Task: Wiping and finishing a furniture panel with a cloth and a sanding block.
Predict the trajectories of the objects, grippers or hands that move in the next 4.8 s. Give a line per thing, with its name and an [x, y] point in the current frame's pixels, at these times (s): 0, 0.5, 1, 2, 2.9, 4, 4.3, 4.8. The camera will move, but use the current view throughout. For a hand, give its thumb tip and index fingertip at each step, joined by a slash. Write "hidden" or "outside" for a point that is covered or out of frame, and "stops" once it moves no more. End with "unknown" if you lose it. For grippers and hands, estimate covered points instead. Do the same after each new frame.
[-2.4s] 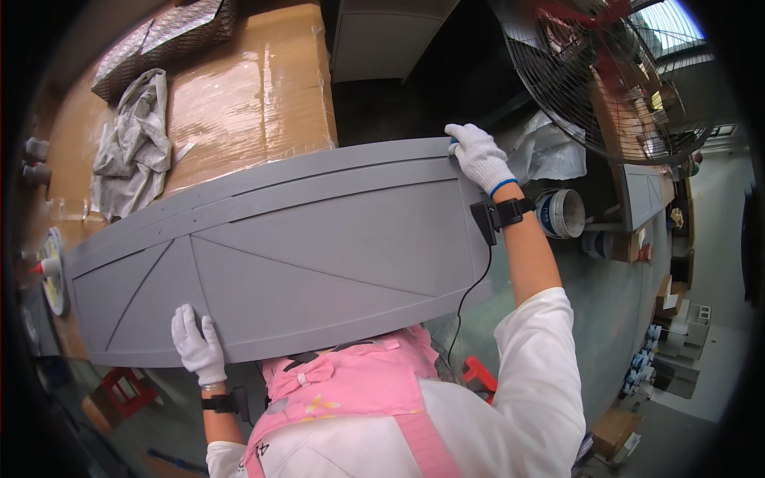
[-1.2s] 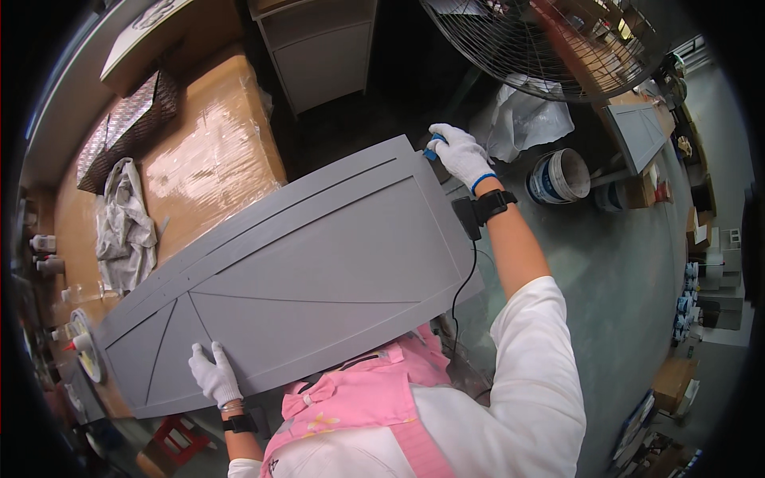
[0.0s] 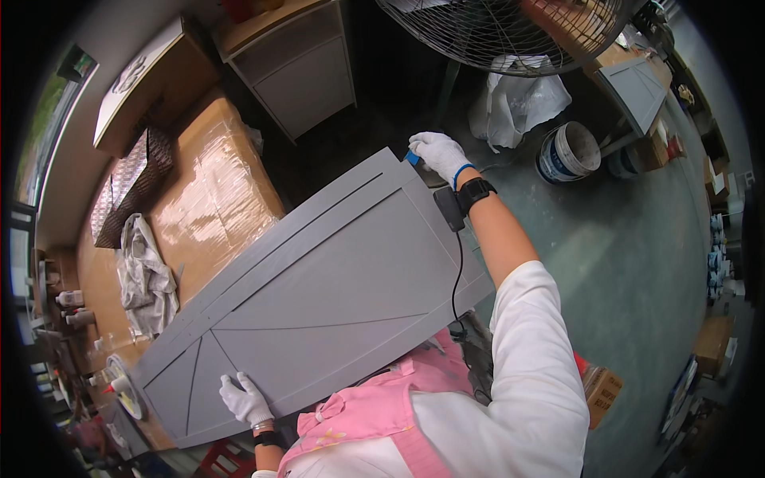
blue sanding block: [414, 157] [417, 145] [417, 152] [490, 257] [490, 282] [471, 285] stops
right hand: [414, 146]/[411, 144] [421, 138]/[419, 125] [422, 144]/[421, 132] [493, 255]/[494, 240] [499, 283]/[499, 274] [480, 289]/[473, 274] stops

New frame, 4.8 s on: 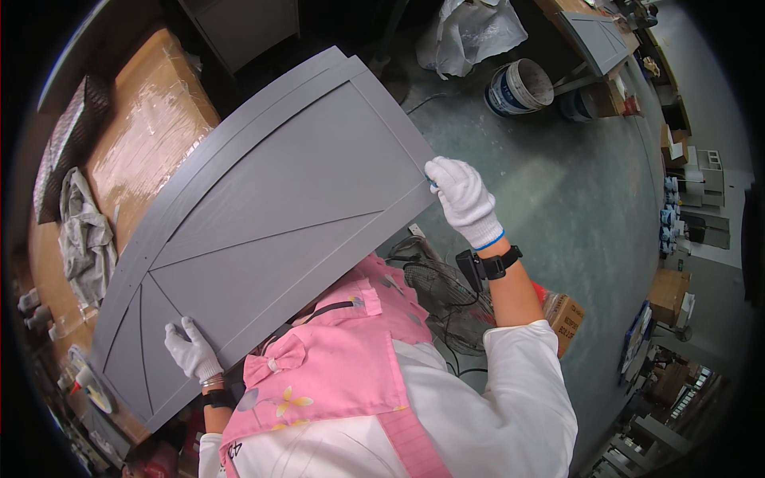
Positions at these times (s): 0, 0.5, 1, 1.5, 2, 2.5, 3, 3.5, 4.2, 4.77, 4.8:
blue sanding block: [430, 182] [433, 176] [432, 181] [481, 182] [466, 191] [458, 203] [412, 234] [378, 259] [272, 338] [228, 373] [224, 377]
left hand: [184, 319]/[170, 326] [184, 320]/[170, 326] [184, 320]/[170, 327] [184, 319]/[171, 326] [182, 318]/[168, 325] [182, 318]/[168, 325] [184, 320]/[170, 319] [189, 347]/[176, 331] [225, 411]/[206, 404] [213, 431]/[197, 425] [211, 433]/[195, 426]
right hand: [441, 185]/[432, 168] [443, 185]/[432, 163] [441, 185]/[433, 167] [478, 187]/[490, 173] [459, 197]/[475, 187] [445, 209]/[463, 200] [401, 241]/[420, 230] [366, 264]/[385, 254] [269, 342]/[275, 331] [228, 374]/[230, 367] [225, 378]/[227, 371]

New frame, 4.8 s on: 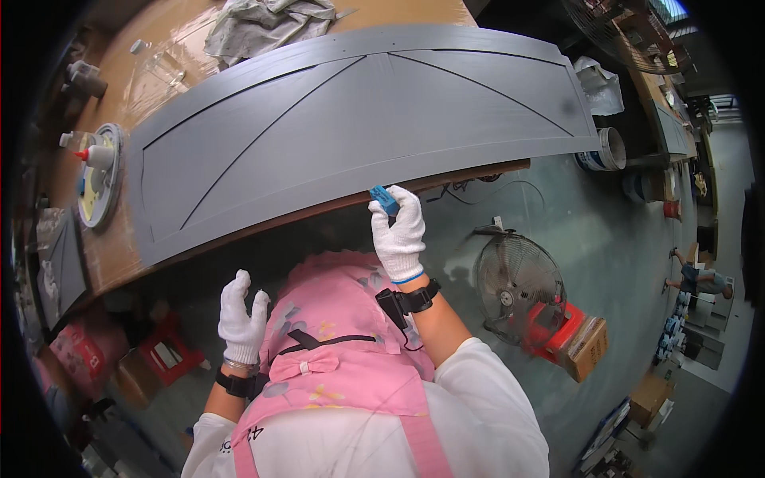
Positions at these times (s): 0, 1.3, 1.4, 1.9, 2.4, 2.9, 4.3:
blue sanding block: [384, 200] [237, 240] [229, 245] [184, 260] [169, 265] [166, 269] [152, 243]
left hand: [259, 297]/[243, 274] [187, 332]/[174, 317] [176, 330]/[163, 314] [146, 328]/[136, 314] [143, 330]/[132, 317] [141, 333]/[131, 320] [143, 345]/[140, 340]
right hand: [382, 203]/[401, 190] [233, 246]/[242, 234] [228, 247]/[237, 238] [181, 263]/[187, 254] [168, 266]/[168, 259] [165, 271]/[164, 263] [148, 248]/[151, 231]

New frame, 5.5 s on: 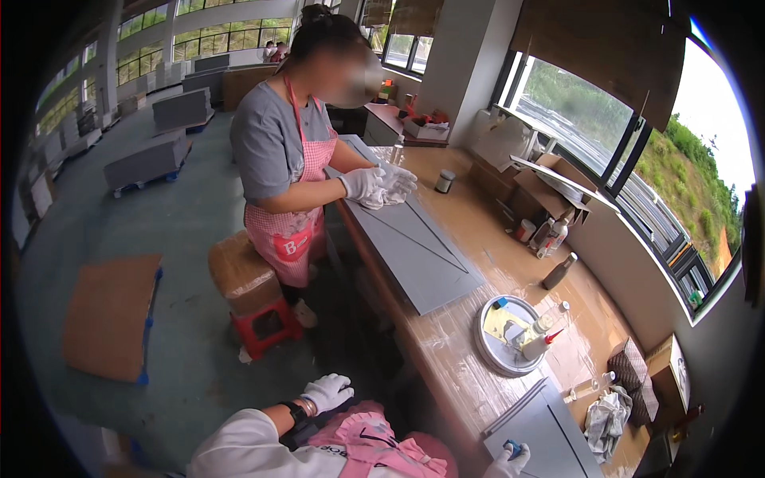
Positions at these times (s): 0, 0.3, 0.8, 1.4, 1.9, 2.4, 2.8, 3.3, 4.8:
blue sanding block: [513, 449] [514, 459] outside [485, 449] outside outside outside [503, 436] [460, 415]
large off-white cloth: [607, 421] [607, 421] [607, 421] [607, 421] [607, 421] [607, 421] [607, 421] [607, 421] [644, 409]
left hand: [352, 391]/[346, 382] [354, 390]/[351, 381] [358, 393]/[358, 383] [356, 389]/[356, 378] [374, 405]/[376, 394] [440, 452]/[447, 438] outside/[529, 467] [502, 447]/[507, 432] [466, 423]/[463, 410]
right hand: [510, 445]/[521, 445] [512, 459]/[525, 457] outside [480, 449]/[490, 450] outside outside outside [531, 460]/[513, 461] [653, 425]/[654, 422]

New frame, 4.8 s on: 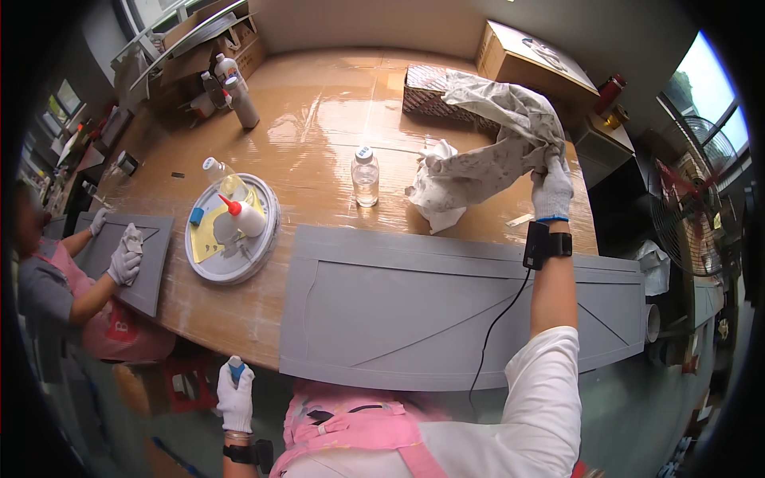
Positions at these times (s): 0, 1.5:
blue sanding block: [235, 369] [202, 393]
large off-white cloth: [508, 137] [431, 380]
left hand: [247, 370]/[237, 359] [209, 396]/[203, 380]
right hand: [550, 150]/[548, 145] [410, 378]/[418, 362]

